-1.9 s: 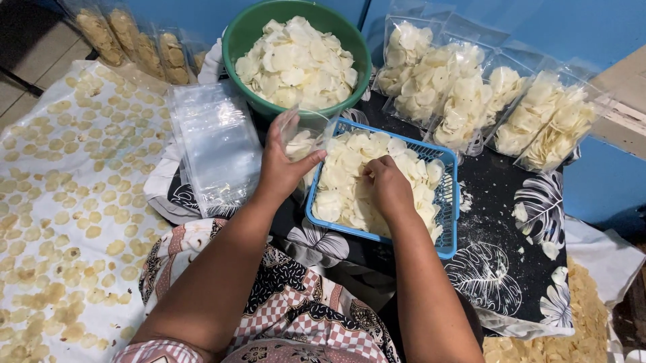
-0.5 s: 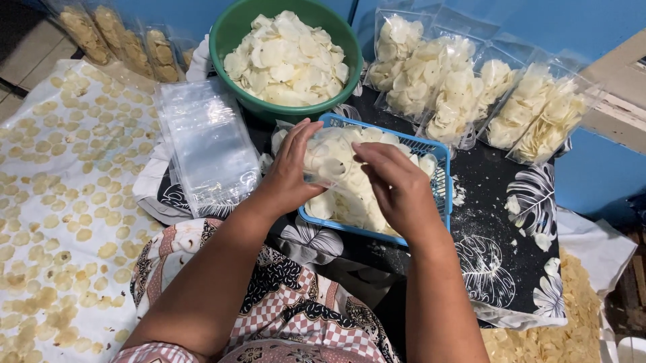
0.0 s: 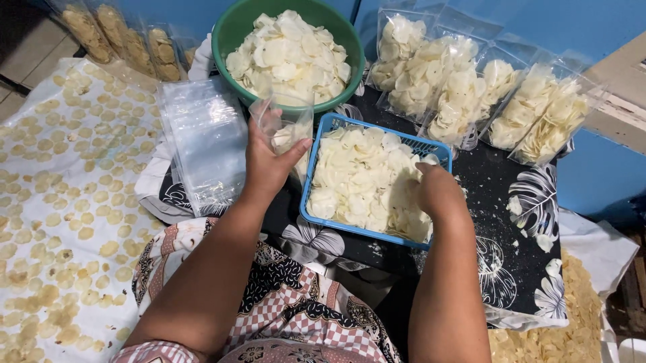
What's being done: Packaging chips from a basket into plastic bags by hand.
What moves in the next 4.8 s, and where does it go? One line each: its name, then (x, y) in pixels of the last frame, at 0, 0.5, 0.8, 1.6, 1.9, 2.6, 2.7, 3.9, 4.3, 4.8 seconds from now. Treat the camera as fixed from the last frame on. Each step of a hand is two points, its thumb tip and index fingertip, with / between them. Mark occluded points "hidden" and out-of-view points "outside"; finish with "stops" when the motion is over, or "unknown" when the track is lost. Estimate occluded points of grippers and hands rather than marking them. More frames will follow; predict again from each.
clear plastic bag of chips: (287, 133) (304, 141) (323, 149) (330, 157) (332, 158) (324, 149) (327, 149) (328, 151) (307, 173) (298, 157)
left hand: (312, 143)/(266, 101) (329, 160)/(288, 108) (331, 174)/(307, 118) (333, 181)/(321, 124) (334, 184)/(322, 128) (330, 175)/(310, 118) (330, 175)/(312, 120) (347, 192)/(320, 121) (297, 139)/(306, 131) (261, 126)/(271, 120)
right hand: (413, 185)/(416, 169) (398, 173)/(392, 167) (395, 178)/(391, 174) (386, 159)/(379, 157) (389, 153)/(381, 143) (376, 183)/(375, 185) (384, 174)/(380, 171) (367, 165)/(367, 139) (357, 164)/(351, 142) (326, 182)/(324, 173)

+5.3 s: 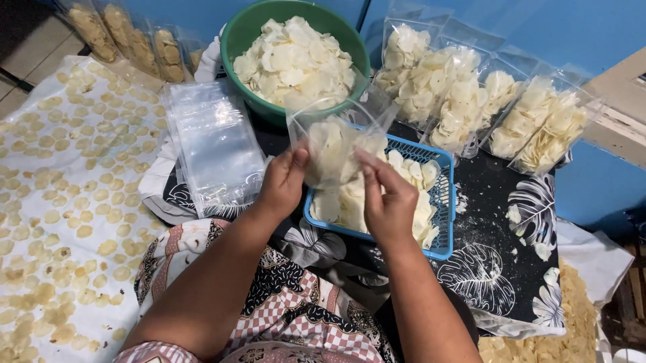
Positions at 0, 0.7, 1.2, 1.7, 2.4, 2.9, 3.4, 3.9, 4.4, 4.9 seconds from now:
clear plastic bag of chips: (334, 144) (351, 147) (379, 183) (376, 207) (375, 213) (379, 215) (376, 188) (346, 145) (353, 155) (385, 186)
pale chip slice: hidden hidden hidden hidden hidden hidden hidden hidden (425, 172) (438, 160)
left hand: (301, 155)/(320, 156) (348, 203)/(337, 155) (329, 204)/(350, 167) (325, 214)/(350, 185) (342, 231)/(356, 187) (347, 233)/(359, 192) (336, 212)/(342, 171) (339, 180)/(332, 152) (338, 193)/(333, 168) (351, 222)/(351, 189)
right hand: (368, 166)/(357, 157) (389, 156)/(381, 147) (440, 181)/(433, 175) (426, 231)/(396, 214) (398, 230)/(378, 223) (415, 232)/(389, 229) (480, 208)/(462, 181) (407, 207)/(403, 190) (442, 174)/(441, 171) (456, 168)/(456, 166)

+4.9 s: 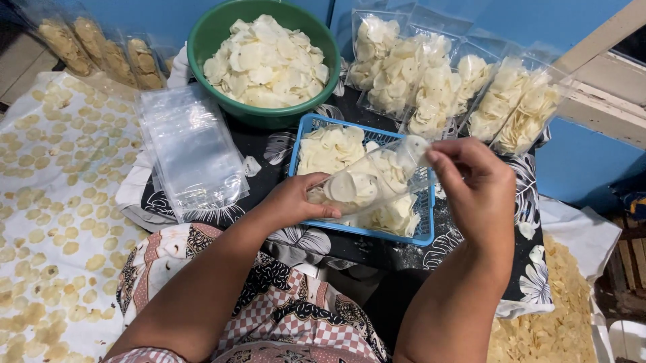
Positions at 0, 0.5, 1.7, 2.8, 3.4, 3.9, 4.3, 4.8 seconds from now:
clear plastic bag of chips: (367, 180) (361, 205) (340, 157) (354, 159) (364, 171) (332, 142) (329, 141) (338, 145)
left hand: (336, 219)/(335, 186) (338, 231)/(339, 194) (324, 195)/(315, 160) (332, 197)/(323, 164) (337, 207)/(332, 173) (327, 181)/(313, 150) stops
right hand: (431, 157)/(431, 155) (400, 204)/(388, 201) (466, 139)/(450, 135) (394, 175)/(391, 170) (417, 155)/(416, 150) (402, 168)/(401, 160) (362, 196)/(360, 184) (358, 195)/(358, 188)

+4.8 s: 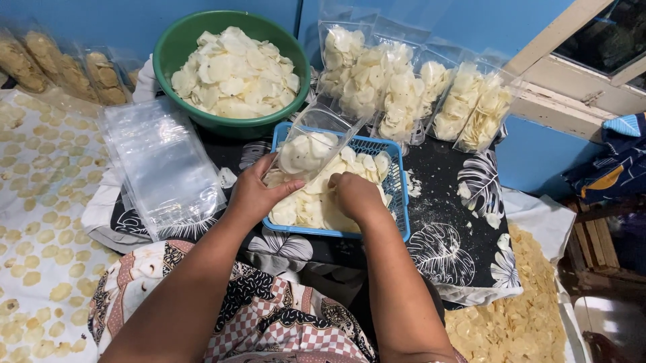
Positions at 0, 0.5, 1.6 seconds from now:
clear plastic bag of chips: (311, 149) (314, 151) (338, 174)
left hand: (303, 188)/(285, 157) (305, 190)/(289, 158) (313, 206)/(306, 173)
right hand: (334, 197)/(333, 190) (380, 147)/(381, 141) (395, 147)/(379, 144)

